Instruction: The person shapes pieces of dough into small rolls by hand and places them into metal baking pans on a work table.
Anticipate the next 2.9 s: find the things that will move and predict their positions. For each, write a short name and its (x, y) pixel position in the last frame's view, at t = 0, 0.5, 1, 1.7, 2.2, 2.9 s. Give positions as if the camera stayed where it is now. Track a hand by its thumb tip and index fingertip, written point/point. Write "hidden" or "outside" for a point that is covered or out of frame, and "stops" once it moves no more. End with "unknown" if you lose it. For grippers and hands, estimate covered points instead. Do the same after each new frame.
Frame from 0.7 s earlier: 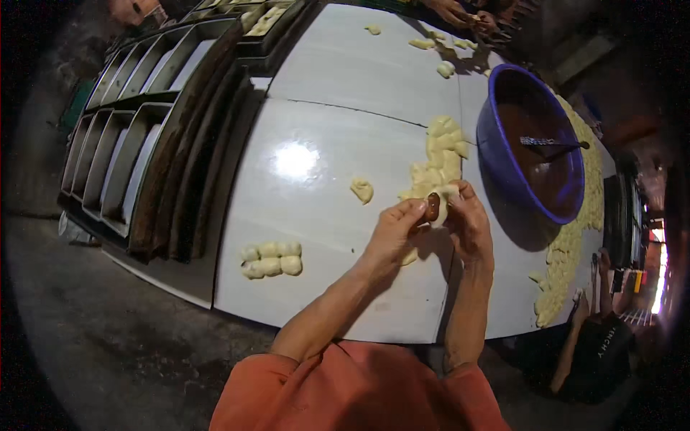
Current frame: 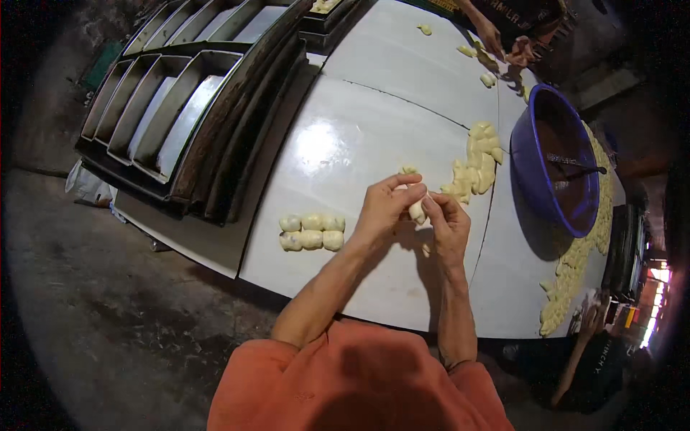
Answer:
dough piece with brown filling: (417, 209) (420, 210) (398, 232) (360, 239) stops
small pale dough piece: (426, 250) (426, 250) (426, 250) (439, 242) (436, 247) (432, 247)
left hand: (421, 184)/(423, 189) (418, 205)/(425, 199) (395, 221)/(399, 221) (353, 249)/(353, 229) (430, 260)/(425, 234) (432, 244)/(431, 240)
right hand: (426, 203)/(424, 195) (422, 211)/(430, 204) (406, 232)/(409, 222) (440, 244)/(451, 229) (438, 250)/(446, 227) (439, 249)/(441, 242)

